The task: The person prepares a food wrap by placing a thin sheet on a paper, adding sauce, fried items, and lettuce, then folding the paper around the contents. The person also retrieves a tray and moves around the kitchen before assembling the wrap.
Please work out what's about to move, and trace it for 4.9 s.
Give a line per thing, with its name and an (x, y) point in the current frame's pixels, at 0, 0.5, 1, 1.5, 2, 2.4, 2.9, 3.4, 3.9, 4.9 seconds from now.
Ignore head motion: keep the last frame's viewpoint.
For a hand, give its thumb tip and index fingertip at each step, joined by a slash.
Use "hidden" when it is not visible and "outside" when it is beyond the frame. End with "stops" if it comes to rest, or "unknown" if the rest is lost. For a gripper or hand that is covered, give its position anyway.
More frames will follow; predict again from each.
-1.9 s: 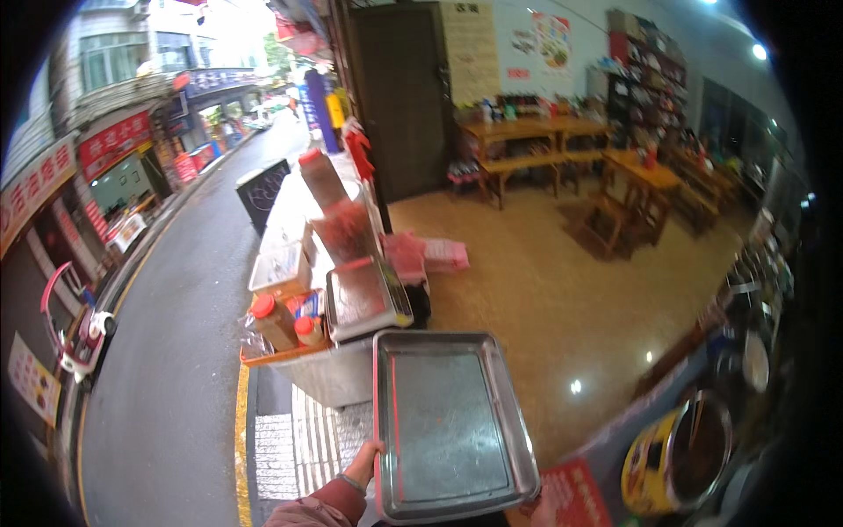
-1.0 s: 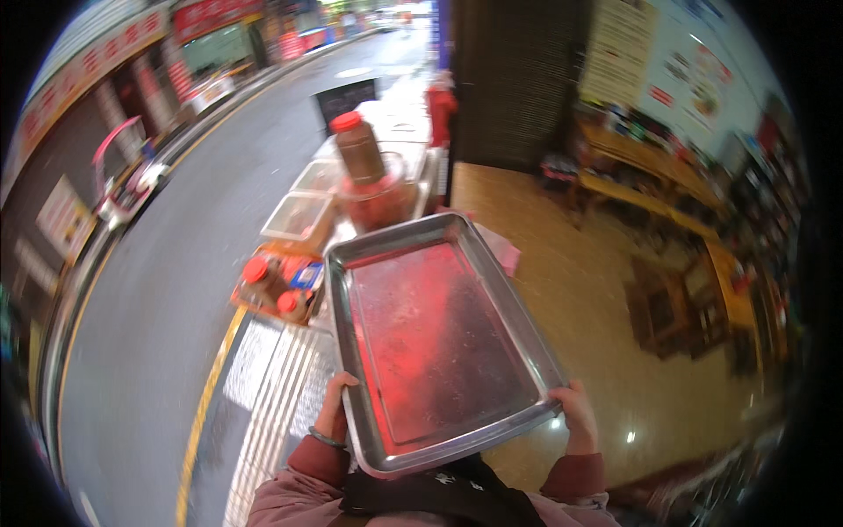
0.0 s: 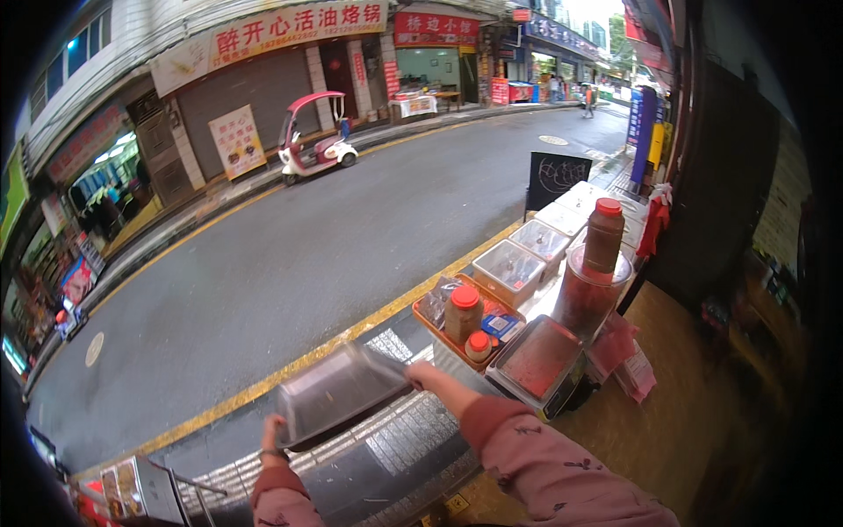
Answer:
rectangular steel tray: (340, 393) (373, 423) (304, 347) (421, 431) (693, 422) hidden hidden hidden hidden hidden
left hand: (277, 418)/(283, 423) (307, 441)/(311, 445) (257, 392)/(259, 396) (337, 458)/(342, 461) (582, 458)/(583, 452) (732, 461)/(731, 456) unknown
right hand: (409, 382)/(415, 386) (435, 418)/(439, 420) (383, 342)/(382, 348) (482, 429)/(481, 433) (675, 485)/(677, 472) unknown

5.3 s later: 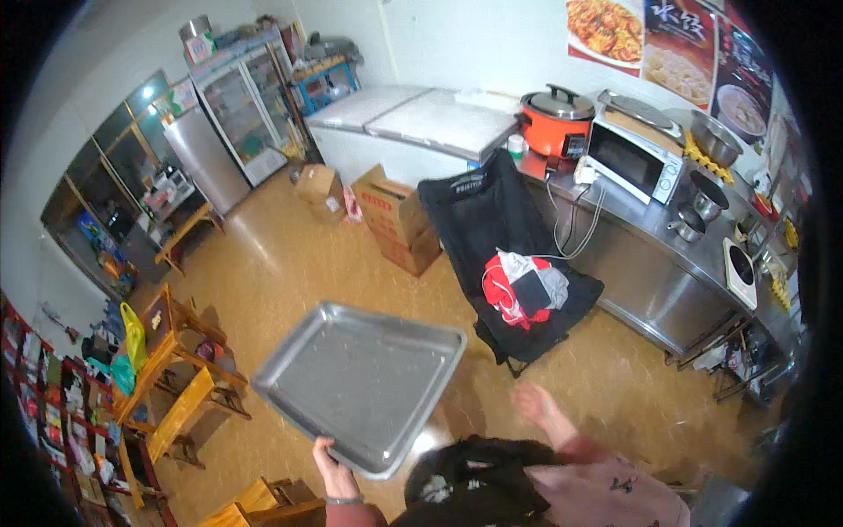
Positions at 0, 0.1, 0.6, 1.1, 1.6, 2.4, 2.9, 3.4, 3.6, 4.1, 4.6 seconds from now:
rectangular steel tray: (361, 385) (353, 342) (364, 173) (426, 105) (479, 90) (494, 96) stops
left hand: (332, 447)/(327, 430) (325, 406)/(325, 393) (347, 216)/(348, 215) (419, 128)/(414, 130) (481, 107)/(474, 111) (498, 111)/(502, 120) (494, 129)/(498, 135) (436, 360)/(456, 374) (478, 367)/(489, 379) (580, 375)/(589, 378) (615, 313)/(613, 310)
right hand: (533, 383)/(519, 388) (505, 348)/(496, 351) (502, 269)/(499, 271) (513, 241)/(511, 243) (491, 276)/(491, 279) (451, 274)/(451, 279) (434, 341)/(430, 341) (429, 375)/(446, 357) (440, 372)/(455, 356) (609, 405)/(612, 391) (618, 440)/(610, 444)

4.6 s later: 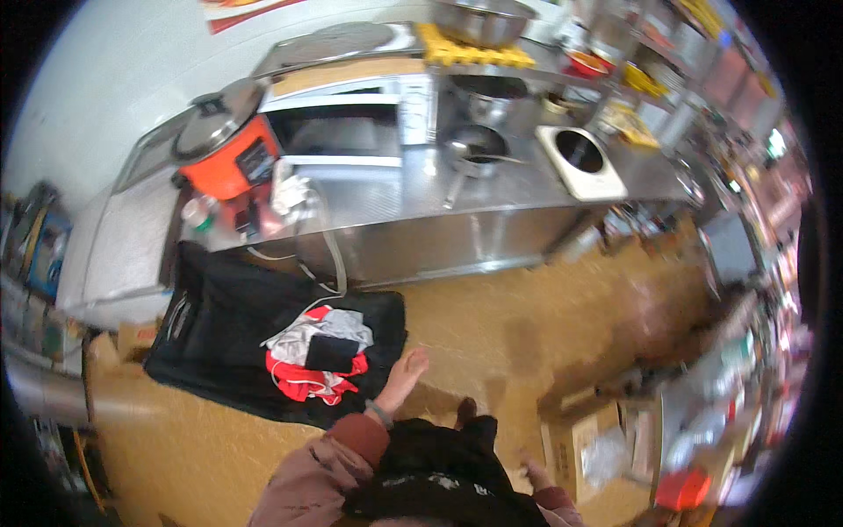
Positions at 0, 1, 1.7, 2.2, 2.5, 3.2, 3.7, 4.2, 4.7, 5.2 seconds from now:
steel sliding cabinet door: (323, 257) (340, 259) (411, 248) (430, 230) (422, 237) (462, 248) stops
stack of printed wrapping papers: hidden hidden hidden hidden hidden hidden hidden hidden (333, 247) (368, 268)
left hand: (424, 364)/(420, 352) (393, 447)/(389, 456) (397, 459)/(394, 465) (446, 401)/(440, 402) (451, 396)/(439, 400) (440, 391)/(432, 396) (434, 389)/(426, 394) (411, 391)/(410, 394) (431, 401)/(424, 402) (350, 317)/(358, 298)
right hand: (522, 450)/(518, 448) (378, 258)/(365, 252) (438, 273)/(437, 268) (407, 255)/(403, 252) (382, 252)/(372, 250) (377, 265)/(381, 264) (314, 180)/(310, 179) (311, 182)/(308, 181) (340, 234)/(340, 231) (378, 258)/(381, 251)

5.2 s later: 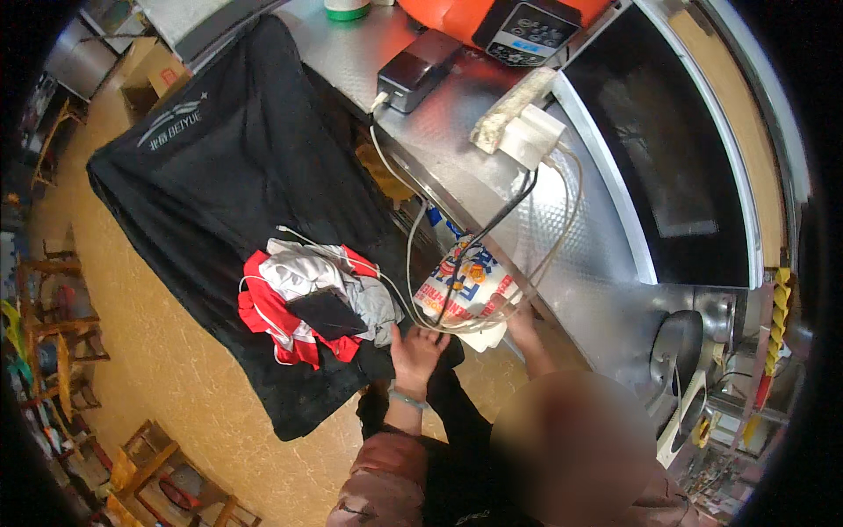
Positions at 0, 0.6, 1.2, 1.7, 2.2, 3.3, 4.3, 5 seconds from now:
stack of printed wrapping papers: (468, 290) (441, 419) (539, 506) outside outside (671, 461) stops
left hand: (393, 323)/(424, 313) (417, 407)/(427, 396) (535, 512)/(548, 497) (620, 521)/outside (670, 510)/(662, 512) (670, 454)/(666, 448) (642, 477)/(640, 472) (650, 474)/(641, 475)
right hand: (491, 299)/(498, 287) (444, 455)/(443, 440) outside outside outside (668, 468)/(668, 461) (681, 461)/(693, 454) (668, 458)/(676, 448)

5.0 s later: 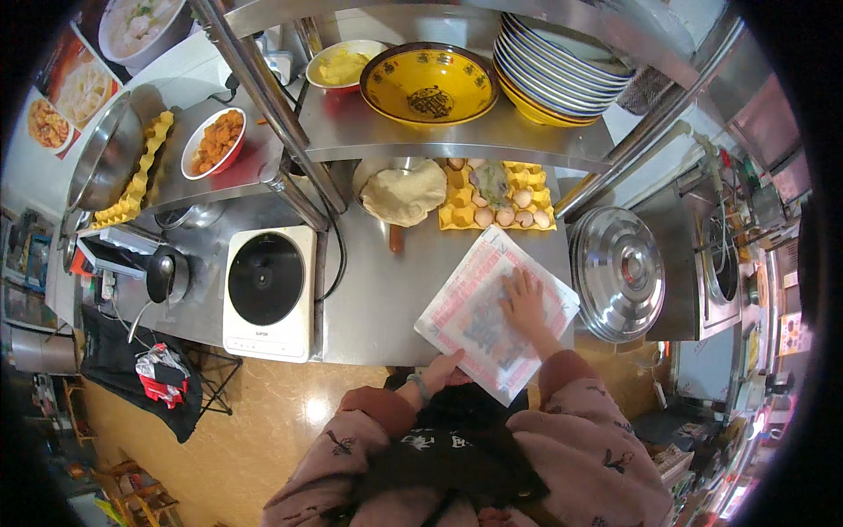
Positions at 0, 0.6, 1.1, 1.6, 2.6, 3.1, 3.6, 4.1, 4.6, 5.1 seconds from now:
stack of printed wrapping papers: (497, 314) (503, 311) (498, 317) (512, 304) stops
wooden-handled basting brush: (290, 178) (290, 178) (290, 178) (290, 178) (309, 164) (368, 188) (436, 219) (503, 253) (504, 308) (482, 305)
left hand: (462, 350)/(470, 354) (441, 331)/(435, 307) (415, 327)/(403, 314) (379, 333)/(376, 335) (365, 361)/(377, 363) (366, 366)/(378, 368) (359, 363)/(373, 369) (385, 366)/(390, 367) (468, 350)/(470, 337) (444, 327)/(443, 324)
right hand: (502, 302)/(504, 278) (499, 267)/(497, 245) (503, 242)/(499, 224) (449, 214)/(445, 197) (361, 146)/(369, 144) (373, 142)/(376, 147) (394, 150)/(393, 153) (525, 282)/(516, 275) (531, 344)/(536, 333) (586, 407)/(588, 398)

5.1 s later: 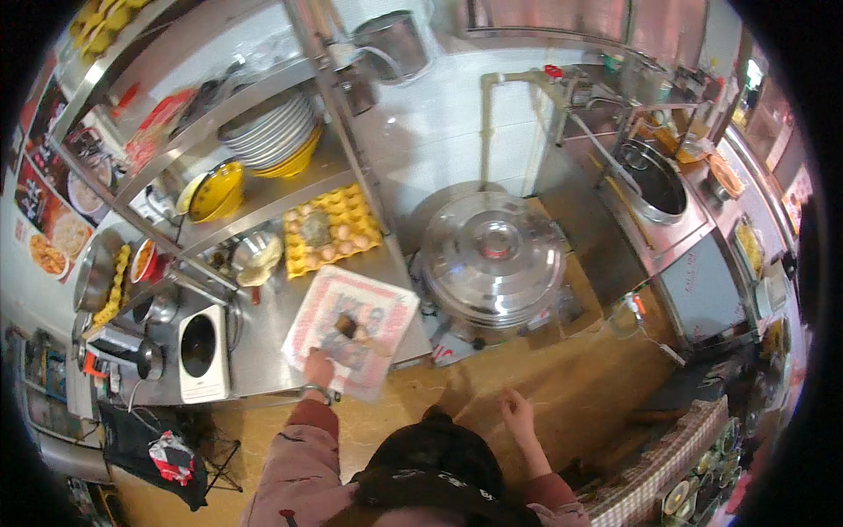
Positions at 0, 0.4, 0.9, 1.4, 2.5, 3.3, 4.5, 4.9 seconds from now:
clear seasoning shaker jar: hidden hidden hidden hidden hidden (721, 61) (689, 358) (635, 410)
left hand: (328, 359)/(328, 357) (506, 262)/(505, 251) (680, 260)/(679, 254) (670, 206)/(669, 212) (687, 221)/(680, 217) (704, 229)/(697, 228) (690, 354)/(672, 355) (640, 410)/(620, 415)
right hand: (500, 404)/(500, 394) (596, 390)/(599, 384) (674, 353)/(672, 354) (703, 290)/(704, 299) (714, 80)/(718, 78) (725, 55)/(731, 56) (705, 346)/(698, 344) (614, 401)/(599, 423)

